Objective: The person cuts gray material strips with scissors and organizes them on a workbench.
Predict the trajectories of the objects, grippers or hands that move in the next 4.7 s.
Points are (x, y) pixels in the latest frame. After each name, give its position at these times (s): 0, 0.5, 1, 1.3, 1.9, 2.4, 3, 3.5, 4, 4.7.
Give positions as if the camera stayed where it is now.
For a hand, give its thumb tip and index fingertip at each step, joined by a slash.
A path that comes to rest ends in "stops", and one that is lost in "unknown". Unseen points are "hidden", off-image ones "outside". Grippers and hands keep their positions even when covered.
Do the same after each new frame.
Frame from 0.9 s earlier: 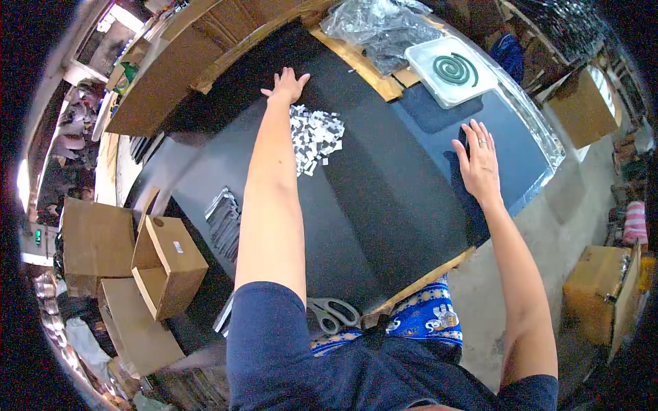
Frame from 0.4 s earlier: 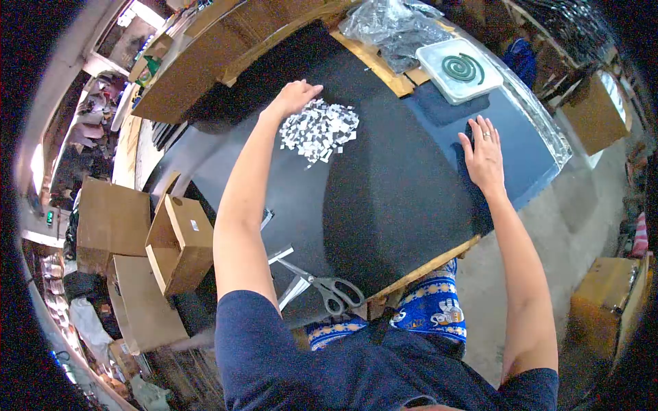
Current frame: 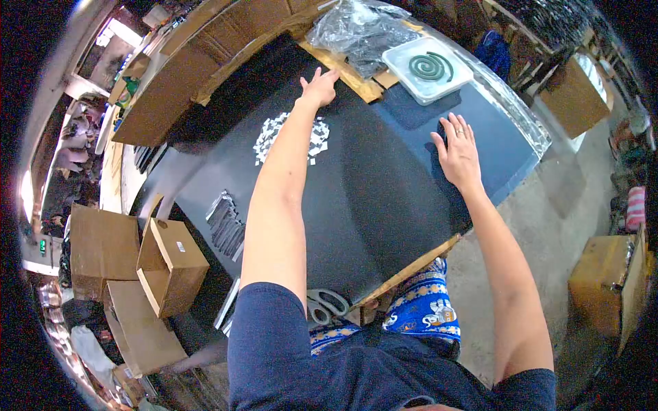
small white-gray cut piece: (337, 73) (313, 112) (313, 112) (313, 112) (313, 112) (313, 112) (313, 112) (313, 112) (313, 112) hidden
left hand: (328, 87)/(337, 72) (304, 117)/(321, 102) (380, 72)/(378, 68) (387, 71)/(383, 66) (387, 70)/(380, 67) (384, 72)/(378, 69) (386, 71)/(381, 67) (386, 69)/(380, 68) (304, 113)/(304, 107) (327, 60)/(327, 58)

